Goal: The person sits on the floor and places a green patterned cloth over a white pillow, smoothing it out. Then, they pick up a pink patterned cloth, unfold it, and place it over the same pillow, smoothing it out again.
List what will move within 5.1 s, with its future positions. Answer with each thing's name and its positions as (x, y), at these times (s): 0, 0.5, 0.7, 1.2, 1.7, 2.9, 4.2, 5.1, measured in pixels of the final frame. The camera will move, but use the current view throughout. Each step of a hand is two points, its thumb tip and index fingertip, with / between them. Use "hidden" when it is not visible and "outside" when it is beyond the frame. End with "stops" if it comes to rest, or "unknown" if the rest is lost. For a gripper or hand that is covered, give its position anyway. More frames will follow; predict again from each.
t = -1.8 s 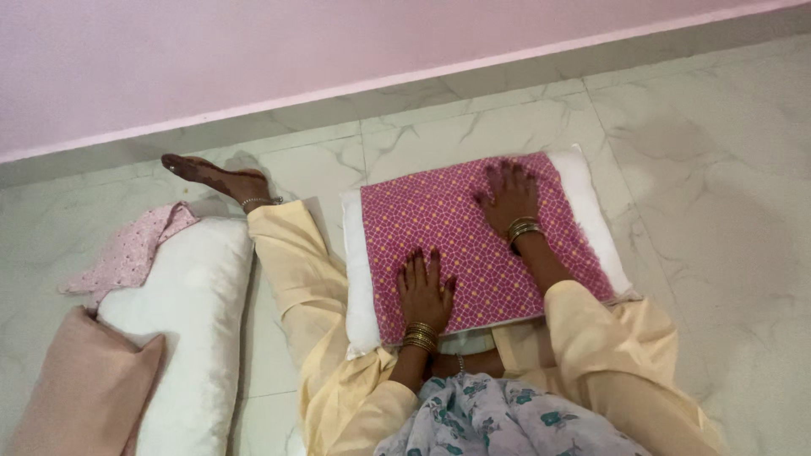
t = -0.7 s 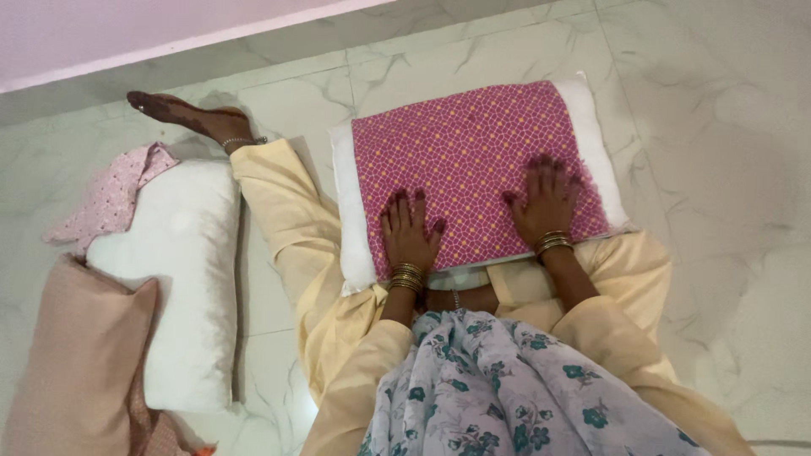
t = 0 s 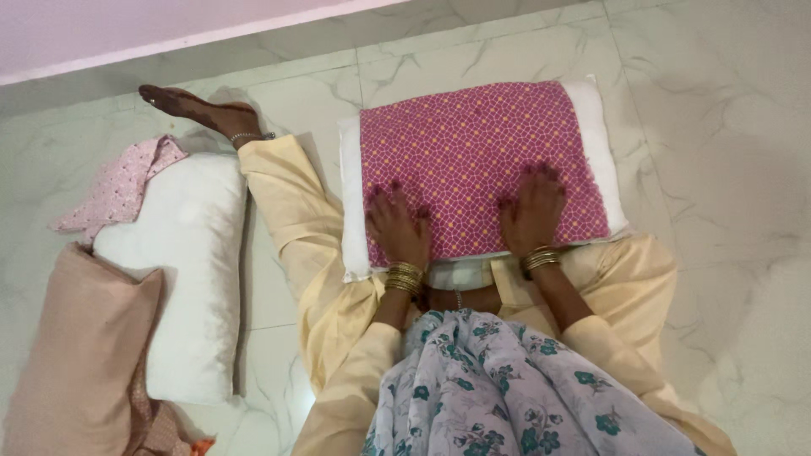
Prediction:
left hand: (420, 215)/(388, 188) (422, 202)/(392, 178) (422, 180)/(395, 153) (438, 157)/(425, 134) (380, 183)/(353, 162) (404, 180)/(370, 163) (452, 168)/(429, 137) (411, 166)/(452, 157)
right hand: (510, 204)/(533, 173) (534, 185)/(560, 156) (533, 168)/(555, 142) (489, 152)/(507, 122) (555, 156)/(585, 130) (549, 170)/(578, 138) (528, 158)/(553, 123) (574, 147)/(520, 137)

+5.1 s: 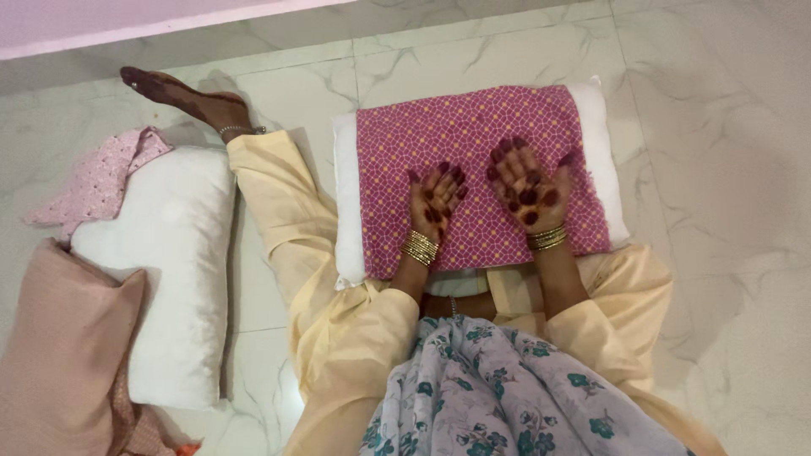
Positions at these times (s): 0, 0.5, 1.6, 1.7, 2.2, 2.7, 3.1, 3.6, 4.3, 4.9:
magenta patterned cloth: (476, 180) (477, 177) (474, 174) (473, 177) (478, 178) (478, 178) (478, 178) (484, 184) (483, 189) (476, 197)
left hand: (407, 171)/(447, 163) (417, 180)/(444, 173) (404, 176)/(442, 171) (416, 176)/(444, 170) (512, 225)/(497, 188) (514, 231)/(498, 189) (395, 186)/(442, 162) (383, 187)/(436, 167) (463, 201)/(432, 170) (455, 183)/(426, 155)
right hand: (569, 155)/(516, 144) (548, 169)/(509, 156) (560, 174)/(505, 162) (574, 175)/(512, 157) (582, 179)/(512, 150) (581, 177)/(510, 150) (593, 172)/(527, 143) (588, 170)/(536, 151) (510, 168)/(522, 144) (611, 129)/(581, 111)

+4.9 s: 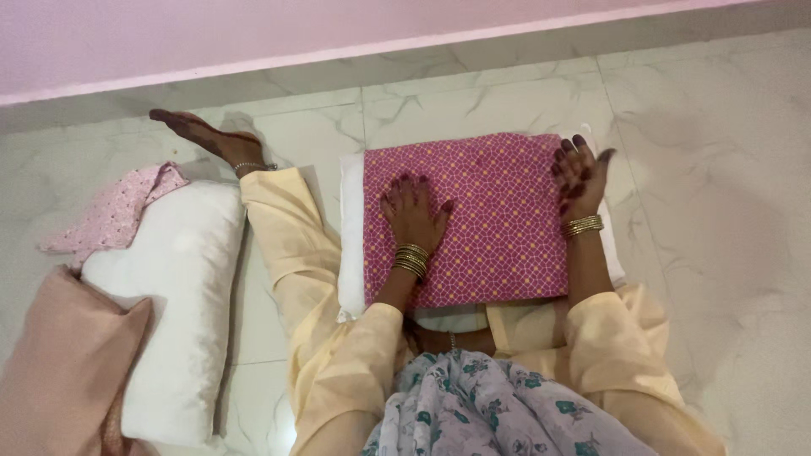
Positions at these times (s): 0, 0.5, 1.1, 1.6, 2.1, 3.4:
left hand: (448, 206)/(420, 179) (436, 194)/(408, 167) (431, 238)/(410, 209) (438, 236)/(419, 207) (452, 239)/(429, 208) (447, 197)/(420, 169)
right hand: (599, 155)/(571, 138) (556, 154)/(544, 140) (602, 176)/(544, 152) (562, 188)/(520, 176) (483, 230)/(504, 198) (483, 175)/(508, 146)

